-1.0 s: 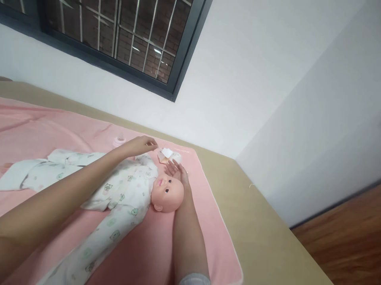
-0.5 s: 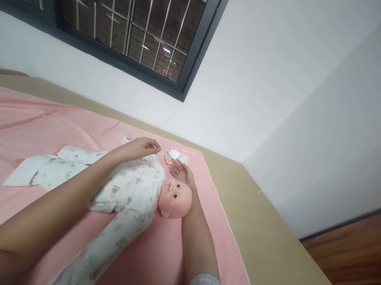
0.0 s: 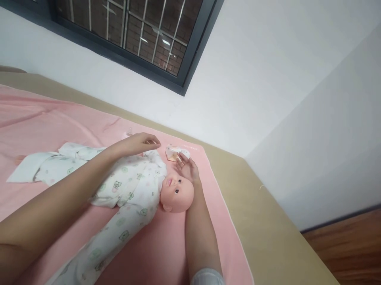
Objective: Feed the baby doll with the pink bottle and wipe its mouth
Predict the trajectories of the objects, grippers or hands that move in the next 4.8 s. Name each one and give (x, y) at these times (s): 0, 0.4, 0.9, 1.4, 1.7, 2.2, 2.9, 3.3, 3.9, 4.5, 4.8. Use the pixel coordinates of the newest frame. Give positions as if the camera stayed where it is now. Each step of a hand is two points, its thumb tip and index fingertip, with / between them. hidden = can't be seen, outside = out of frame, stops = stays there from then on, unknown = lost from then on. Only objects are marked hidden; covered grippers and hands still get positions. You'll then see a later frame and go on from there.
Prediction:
white wipe: (178, 158) (169, 153) (168, 151) (159, 174) (156, 181) (158, 180) (163, 173) (165, 172) (167, 172) (168, 176) (168, 175)
left hand: (162, 147)/(160, 148) (173, 158)/(171, 147) (173, 153)/(167, 153) (168, 172)/(166, 174) (166, 181)/(165, 184) (163, 181)/(162, 181) (164, 176)/(163, 177) (166, 175)/(165, 176) (168, 175)/(171, 177) (171, 178)/(175, 181) (170, 176)/(174, 178)
right hand: (187, 158)/(180, 154) (190, 160)/(176, 158) (199, 161)/(181, 152) (186, 165)/(179, 160) (184, 166)/(178, 163) stops

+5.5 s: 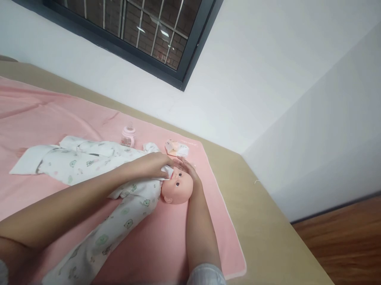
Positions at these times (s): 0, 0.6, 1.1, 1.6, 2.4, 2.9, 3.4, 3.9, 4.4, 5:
white wipe: (167, 172) (166, 168) (168, 165) (170, 164) (170, 168) (167, 171) (166, 171) (166, 168) (167, 165) (169, 165)
left hand: (166, 175)/(168, 177) (165, 170)/(165, 171) (167, 167)/(167, 169) (169, 166)/(171, 167) (170, 169)/(173, 170) (168, 175)/(171, 176) (167, 175)/(169, 177) (166, 171)/(165, 172) (167, 168)/(164, 170) (170, 167)/(170, 168)

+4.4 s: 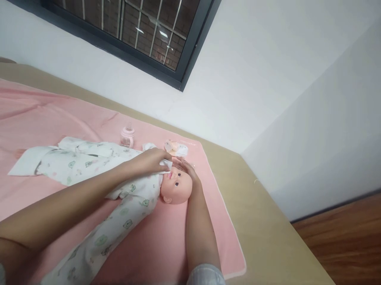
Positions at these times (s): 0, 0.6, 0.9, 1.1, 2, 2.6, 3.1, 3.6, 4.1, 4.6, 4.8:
white wipe: (166, 165) (168, 165) (169, 169) (169, 169) (164, 151) (180, 156) (171, 143) stops
left hand: (167, 169)/(164, 170) (169, 167)/(169, 168) (170, 172)/(172, 173) (170, 172)/(172, 174) (172, 154)/(166, 157) (156, 130)/(152, 134) (142, 119)/(139, 124) (133, 119)/(130, 121) (128, 143)/(128, 126) (127, 143)/(130, 129) (128, 143)/(129, 132)
right hand: (181, 161)/(177, 159) (182, 160)/(177, 158) (181, 161)/(177, 158) (181, 161)/(177, 158) (181, 161)/(172, 161) (187, 153)/(184, 159) (176, 146)/(175, 144) (179, 154)/(178, 149) (192, 167)/(196, 159) (189, 169)/(196, 160) (189, 169)/(196, 160)

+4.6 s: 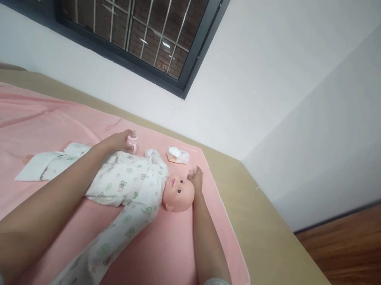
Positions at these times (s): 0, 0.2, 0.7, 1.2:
pink baby bottle: (132, 142) (131, 143) (140, 134) (171, 153)
clear bottle cap: (192, 173) (193, 173) (196, 171) (203, 148)
left hand: (131, 148)/(134, 135) (131, 149)/(133, 138) (144, 139)/(144, 127) (168, 161)/(176, 142)
right hand: (190, 176)/(197, 166) (191, 176)/(197, 166) (194, 169)/(203, 163) (194, 155)/(209, 139)

